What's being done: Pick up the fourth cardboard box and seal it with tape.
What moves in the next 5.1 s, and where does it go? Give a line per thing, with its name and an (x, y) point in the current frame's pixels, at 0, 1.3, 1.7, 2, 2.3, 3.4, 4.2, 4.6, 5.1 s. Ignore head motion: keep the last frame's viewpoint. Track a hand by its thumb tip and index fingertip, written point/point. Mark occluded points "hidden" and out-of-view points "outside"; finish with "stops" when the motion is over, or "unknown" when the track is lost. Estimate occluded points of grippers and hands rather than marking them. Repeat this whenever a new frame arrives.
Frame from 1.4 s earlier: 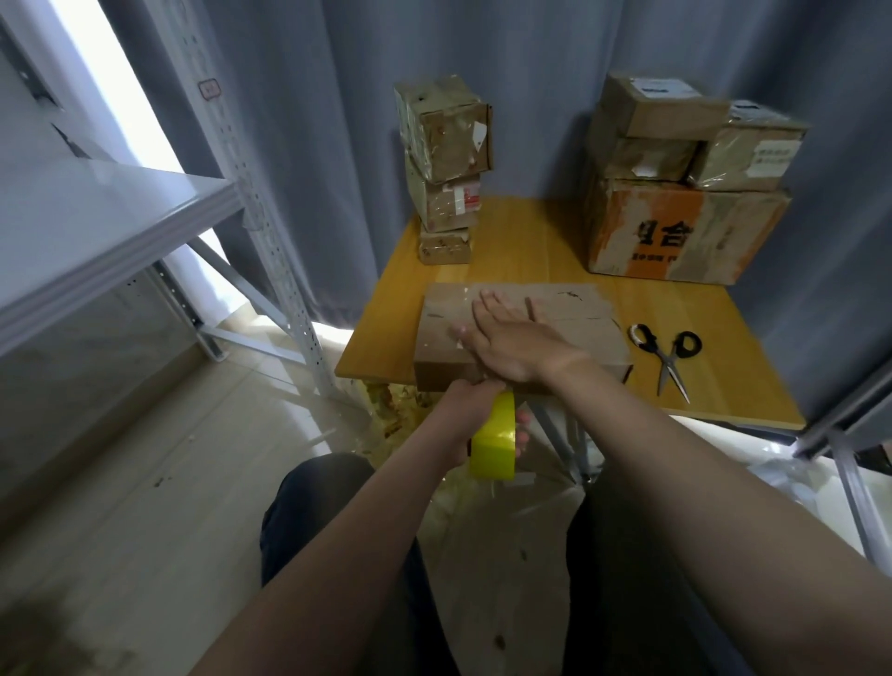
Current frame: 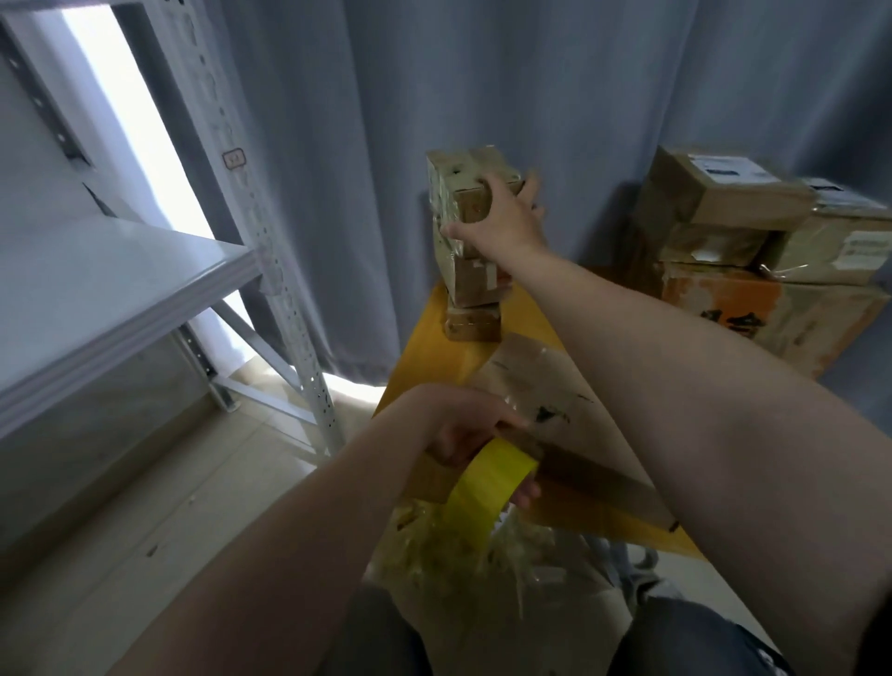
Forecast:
flat brown cardboard box: (564, 425) (576, 432) (576, 432) (582, 446) (576, 441) (574, 400) (569, 407) (568, 426) (587, 447)
yellow tape roll: (489, 493) (535, 570) outside outside outside (610, 586) (617, 526) (628, 413) (597, 398)
small taped cardboard box: (474, 191) (576, 296) stops
left hand: (531, 427)/(530, 480) (550, 481)/(568, 503) (579, 557)/(571, 579) (516, 543)/(539, 455) (512, 487)/(522, 452) (536, 429)/(529, 323) (549, 405)/(606, 390) (522, 374)/(531, 354) (555, 509)/(528, 388)
right hand: (441, 229)/(476, 183) (548, 467)/(555, 531) (576, 536)/(563, 537) (577, 562)/(556, 590) (554, 577)/(540, 589) (590, 443)/(573, 472) (581, 415)/(566, 456) (572, 392)/(568, 393) (555, 385)/(555, 398)

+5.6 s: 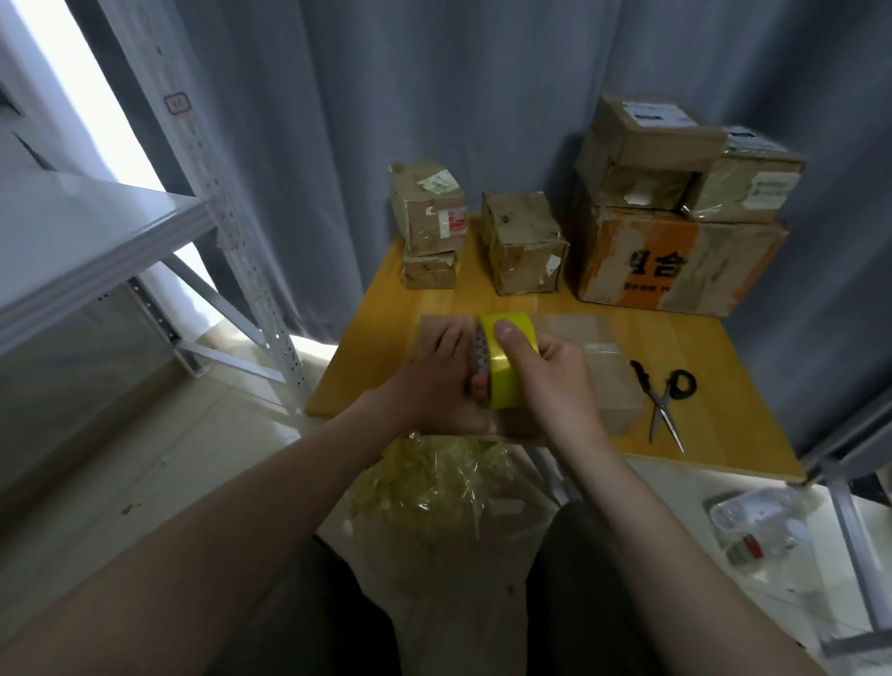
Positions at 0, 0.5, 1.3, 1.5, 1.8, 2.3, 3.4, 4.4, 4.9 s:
flat brown cardboard box: (527, 374) (525, 373) (526, 378) (526, 379) (532, 376) (531, 376) (532, 370) (512, 320) (518, 323)
yellow tape roll: (506, 360) (498, 474) (496, 512) (496, 512) (496, 512) (496, 512) (535, 472) (532, 346) (525, 408)
left hand: (502, 421)/(475, 331) (490, 417)/(465, 320) (487, 426)/(466, 321) (483, 402)/(463, 322) (498, 425)/(481, 333) (490, 429)/(470, 333) (474, 435)/(477, 352) (486, 310)/(460, 264) (479, 312)/(456, 266)
right hand: (507, 330)/(499, 364) (511, 397)/(492, 427) (498, 408)/(511, 374) (448, 428)/(466, 378) (451, 360)/(474, 332) (450, 324)/(477, 305) (504, 461)/(510, 480) (541, 296)/(518, 339) (526, 368)/(545, 362)

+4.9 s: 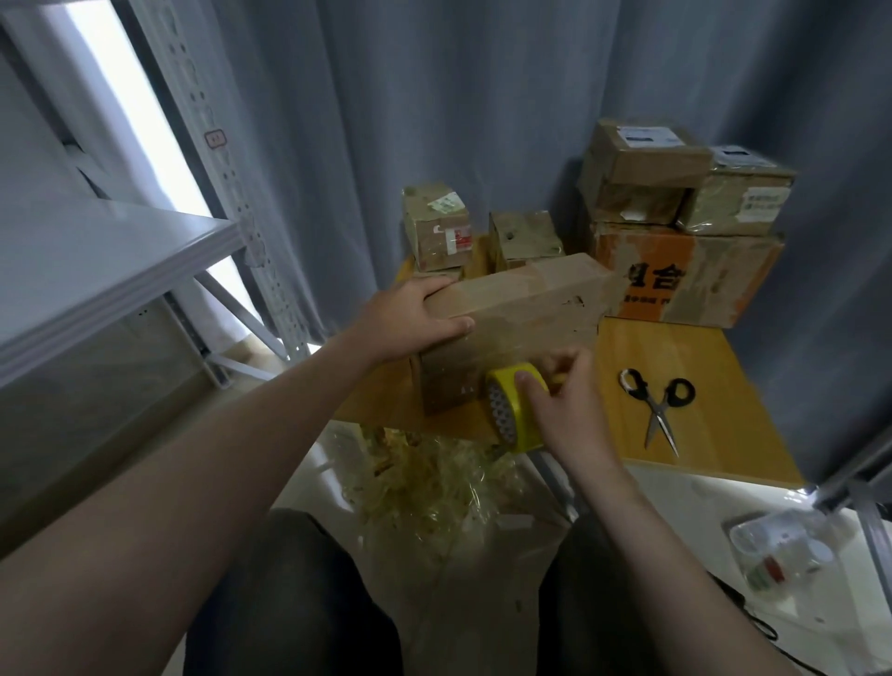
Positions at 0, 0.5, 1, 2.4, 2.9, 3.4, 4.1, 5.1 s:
flat brown cardboard box: (513, 329) (509, 328) (515, 328) (500, 358) (507, 366) stops
yellow tape roll: (517, 407) (516, 402) (516, 402) (506, 378) (488, 454) (495, 489) (483, 483) (483, 483)
left hand: (474, 318)/(456, 277) (472, 317)/(455, 288) (477, 329)/(453, 297) (477, 403)/(456, 319) (456, 416)/(453, 322) (452, 418)/(452, 322) (462, 414)/(453, 335) (467, 422)/(452, 326)
right hand: (519, 370)/(537, 365) (461, 292)/(473, 266) (479, 283)/(481, 267) (514, 341)/(505, 373) (487, 412)/(486, 450) (489, 462)/(503, 475) (446, 357)/(459, 334) (457, 317)/(459, 329)

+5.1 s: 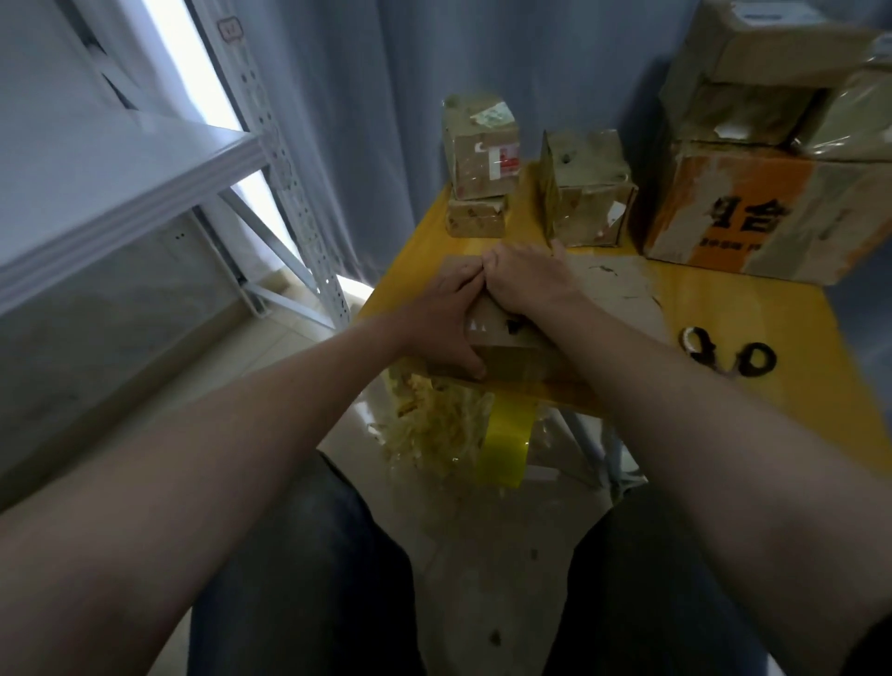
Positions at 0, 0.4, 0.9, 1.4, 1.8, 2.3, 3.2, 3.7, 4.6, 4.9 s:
yellow tape roll: (507, 439) (507, 439) (507, 439) (507, 439) (507, 439) (507, 439) (507, 439) (507, 439) (503, 460) (502, 458)
black-handled scissors: (726, 371) (726, 371) (726, 371) (722, 361) (720, 375) (656, 271) (603, 298) (548, 297) (576, 413) (574, 407)
left hand: (494, 374)/(487, 264) (484, 371)/(477, 264) (463, 386)/(451, 376) (559, 319)/(562, 319) (583, 327)/(585, 318) (632, 306)/(626, 324) (500, 251)/(529, 269) (491, 396)/(482, 400) (517, 408)/(521, 408) (517, 410)/(523, 415)
right hand: (493, 253)/(495, 268) (496, 325)/(504, 290) (518, 348)/(506, 310) (682, 360)/(704, 342) (674, 360)/(730, 346) (672, 258)/(685, 233) (626, 315)/(632, 277) (561, 330)/(563, 306) (583, 431)/(597, 417) (580, 422)/(597, 413)

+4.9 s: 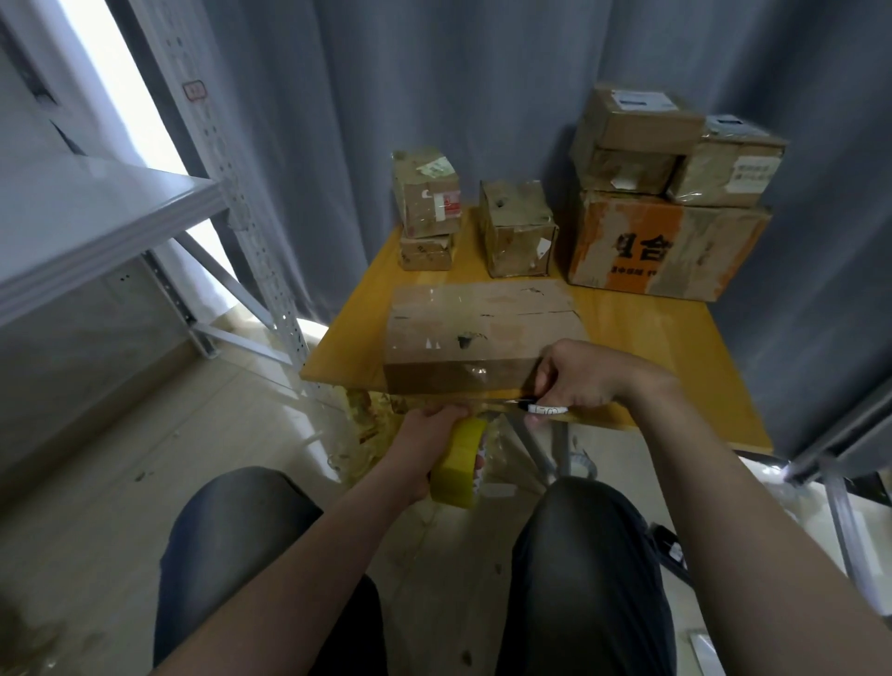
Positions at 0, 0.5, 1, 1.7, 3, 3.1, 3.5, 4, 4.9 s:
flat brown cardboard box: (485, 334) (485, 334) (485, 334) (487, 332) (481, 332) (484, 333) (444, 337) stops
yellow tape roll: (460, 460) (425, 467) (483, 453) (413, 307) (435, 308) (450, 317) (494, 341) (499, 370) (481, 454)
black-handled scissors: (516, 403) (515, 419) (630, 329) (620, 346) stops
left hand: (470, 415)/(476, 419) (456, 418)/(454, 431) (513, 399)/(513, 409) (401, 251)/(413, 260) (441, 247)/(444, 262) (469, 252)/(456, 262) (512, 276)/(521, 279) (539, 328)/(524, 300) (515, 393)/(507, 423)
right hand: (523, 420)/(537, 411) (518, 450)/(530, 431) (600, 330)/(616, 343) (456, 324)/(453, 301) (521, 352)/(540, 352) (519, 357)/(537, 354) (561, 261)/(543, 274) (531, 279)/(526, 282) (518, 258)/(519, 260)

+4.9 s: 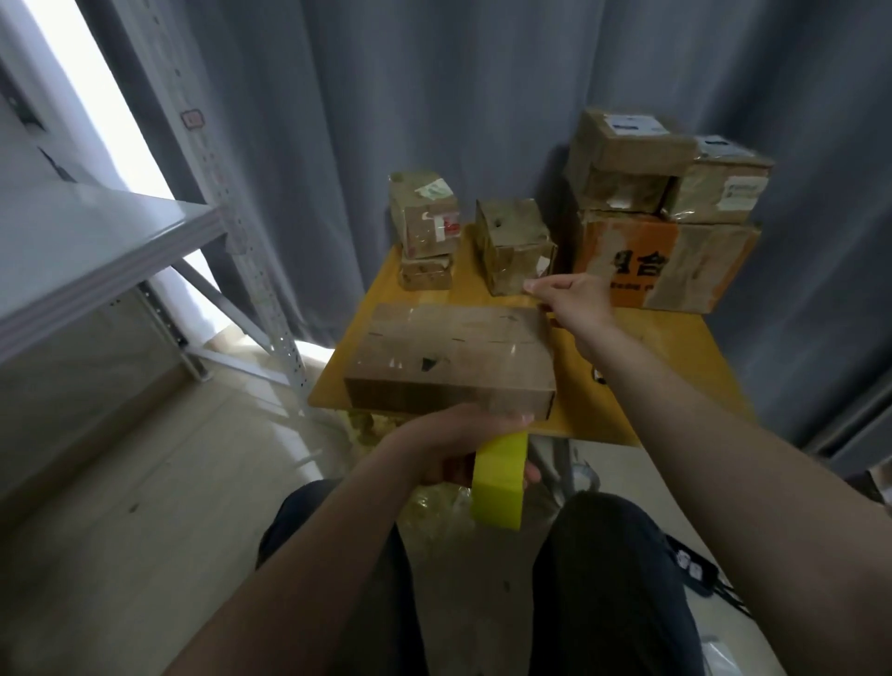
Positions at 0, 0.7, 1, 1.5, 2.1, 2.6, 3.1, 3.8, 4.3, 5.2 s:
flat brown cardboard box: (452, 358) (452, 358) (452, 358) (455, 353) (454, 354) (454, 347) (456, 351) (457, 353) (456, 358) (466, 336)
yellow tape roll: (499, 478) (508, 446) (512, 442) (514, 434) (518, 434) (528, 431) (526, 431) (517, 442) (517, 497) (542, 373)
left hand: (530, 416)/(523, 445) (524, 398)/(533, 418) (525, 398)/(534, 415) (527, 394)/(536, 406) (526, 390)/(535, 405) (534, 384)/(537, 393) (542, 384)/(537, 400) (461, 417)/(483, 343) (454, 432)/(470, 353) (477, 332)/(483, 281)
right hand: (524, 280)/(524, 282) (508, 290)/(508, 294) (505, 293)/(508, 305) (483, 343)/(497, 312) (476, 300)/(497, 308) (499, 344)/(484, 334) (539, 381)/(534, 417) (517, 416)/(522, 451) (510, 447)/(513, 485) (542, 343)/(531, 353)

